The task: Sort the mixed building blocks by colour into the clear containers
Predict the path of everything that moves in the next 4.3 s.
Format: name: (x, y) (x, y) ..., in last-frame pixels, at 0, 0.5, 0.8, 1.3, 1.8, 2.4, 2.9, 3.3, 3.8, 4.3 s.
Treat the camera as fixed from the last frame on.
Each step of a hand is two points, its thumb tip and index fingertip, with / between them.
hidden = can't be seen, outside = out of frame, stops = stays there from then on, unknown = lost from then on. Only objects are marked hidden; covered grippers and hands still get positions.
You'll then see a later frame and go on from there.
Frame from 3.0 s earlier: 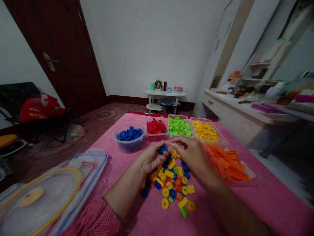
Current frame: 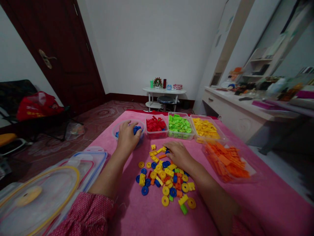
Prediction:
small bunch of blue blocks: (167, 151) (169, 151) (171, 141) (164, 149) (161, 149) (159, 149) (158, 150) (158, 148) (152, 138) (138, 130)
left hand: (140, 129)/(138, 124) (139, 138)/(143, 136) (157, 133)/(155, 128) (166, 142)/(166, 141) (163, 144)/(168, 143) (159, 140)/(164, 143) (159, 140)/(163, 142) (155, 137)/(162, 140) (154, 130)/(157, 129) (142, 129)/(143, 124)
right hand: (168, 154)/(163, 146) (169, 155)/(166, 151) (171, 143)/(168, 139) (185, 152)/(183, 152) (185, 158)/(182, 158) (166, 128)/(167, 129) (164, 131)/(165, 130) (162, 126)/(164, 126) (170, 139)/(169, 140) (154, 165)/(150, 162)

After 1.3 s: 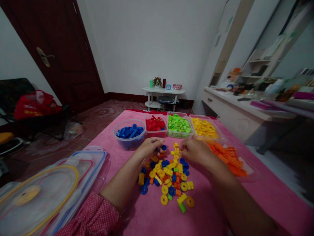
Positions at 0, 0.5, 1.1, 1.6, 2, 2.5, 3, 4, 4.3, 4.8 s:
small bunch of blue blocks: (163, 148) (160, 149) (158, 149) (157, 149) (157, 148) (151, 137) (138, 130) hidden hidden hidden
small bunch of blue blocks: hidden hidden hidden hidden hidden hidden hidden (186, 161) (183, 149) (158, 139)
left hand: (165, 142)/(165, 141) (162, 144)/(167, 143) (159, 140)/(163, 143) (158, 140)/(162, 142) (154, 137)/(161, 139) (153, 129)/(156, 129) (141, 129)/(142, 123) (166, 164)/(173, 163) (170, 150)/(170, 155) unknown
right hand: (184, 152)/(181, 152) (184, 157)/(181, 157) (165, 128)/(166, 129) (163, 131)/(164, 130) (161, 126)/(163, 126) (169, 138)/(168, 139) (153, 165)/(149, 162) (187, 170)/(183, 164) (182, 154)/(178, 152) (169, 141)/(165, 138)

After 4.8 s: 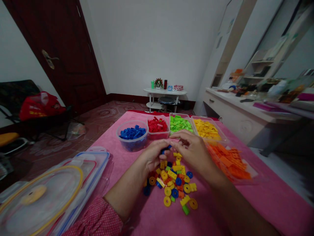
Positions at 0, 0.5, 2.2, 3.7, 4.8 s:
small bunch of blue blocks: (161, 140) (137, 129) hidden hidden hidden
right hand: (172, 142)/(169, 139) (145, 189)/(139, 180) (173, 159)/(173, 158) (166, 149)/(163, 146) (164, 161)/(160, 160)

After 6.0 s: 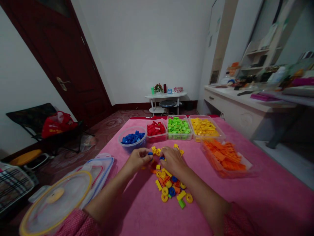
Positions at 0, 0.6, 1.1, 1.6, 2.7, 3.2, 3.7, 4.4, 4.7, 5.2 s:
blue ring block: hidden (186, 171) (186, 160) hidden hidden hidden hidden hidden hidden hidden
left hand: (155, 157)/(155, 156) (160, 145)/(163, 146) (162, 145)/(166, 148) unknown
right hand: (164, 159)/(161, 157) (188, 168)/(184, 167) (187, 165)/(183, 164) (170, 141)/(165, 138) (167, 161)/(167, 160) (180, 157)/(178, 159) (176, 171)/(175, 170) (176, 154)/(173, 156) (176, 128)/(176, 129) (177, 136)/(176, 134)

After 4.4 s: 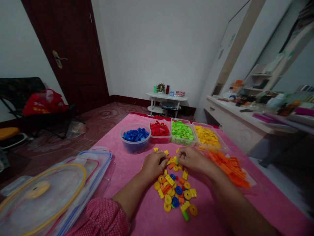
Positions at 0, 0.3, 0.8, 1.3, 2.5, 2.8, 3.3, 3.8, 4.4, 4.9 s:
small blue block: hidden hidden hidden hidden (179, 159) (177, 163) (172, 151) (167, 165) (144, 132) hidden
left hand: (166, 160)/(168, 162) (166, 160)/(168, 162) (166, 160)/(168, 161) (164, 155)/(169, 156) (169, 187)/(174, 187) (158, 163)/(162, 164) (172, 149)/(172, 149) (177, 154)/(177, 158) (143, 135)/(146, 132) (174, 167)/(177, 168)
right hand: (181, 160)/(179, 161) (184, 132)/(183, 133) (185, 141)/(183, 139) (179, 175)/(171, 175) (183, 165)/(180, 159) (181, 168)/(177, 162) (173, 156)/(172, 151) (174, 161)/(169, 157) (184, 165)/(182, 168) (188, 183)/(187, 180)

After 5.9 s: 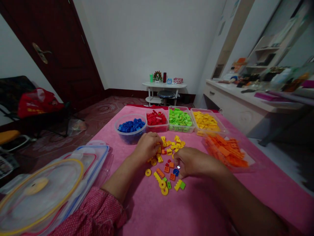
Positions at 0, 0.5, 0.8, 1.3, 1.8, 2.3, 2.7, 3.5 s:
blue ring block: (176, 172) (177, 165) (168, 148) (141, 124) hidden hidden hidden hidden
left hand: (159, 145)/(163, 146) (170, 141)/(170, 143) (170, 134)/(178, 145) (149, 110)/(150, 111) (137, 128)/(136, 127) (143, 126)/(145, 123) (161, 140)/(166, 139) (163, 150)/(163, 153)
right hand: (182, 175)/(178, 167) (182, 166)/(178, 164) (174, 147)/(172, 147) (175, 136)/(172, 139) (173, 138)/(170, 141) (170, 151)/(166, 150) (161, 176)/(154, 170) (171, 162)/(167, 162)

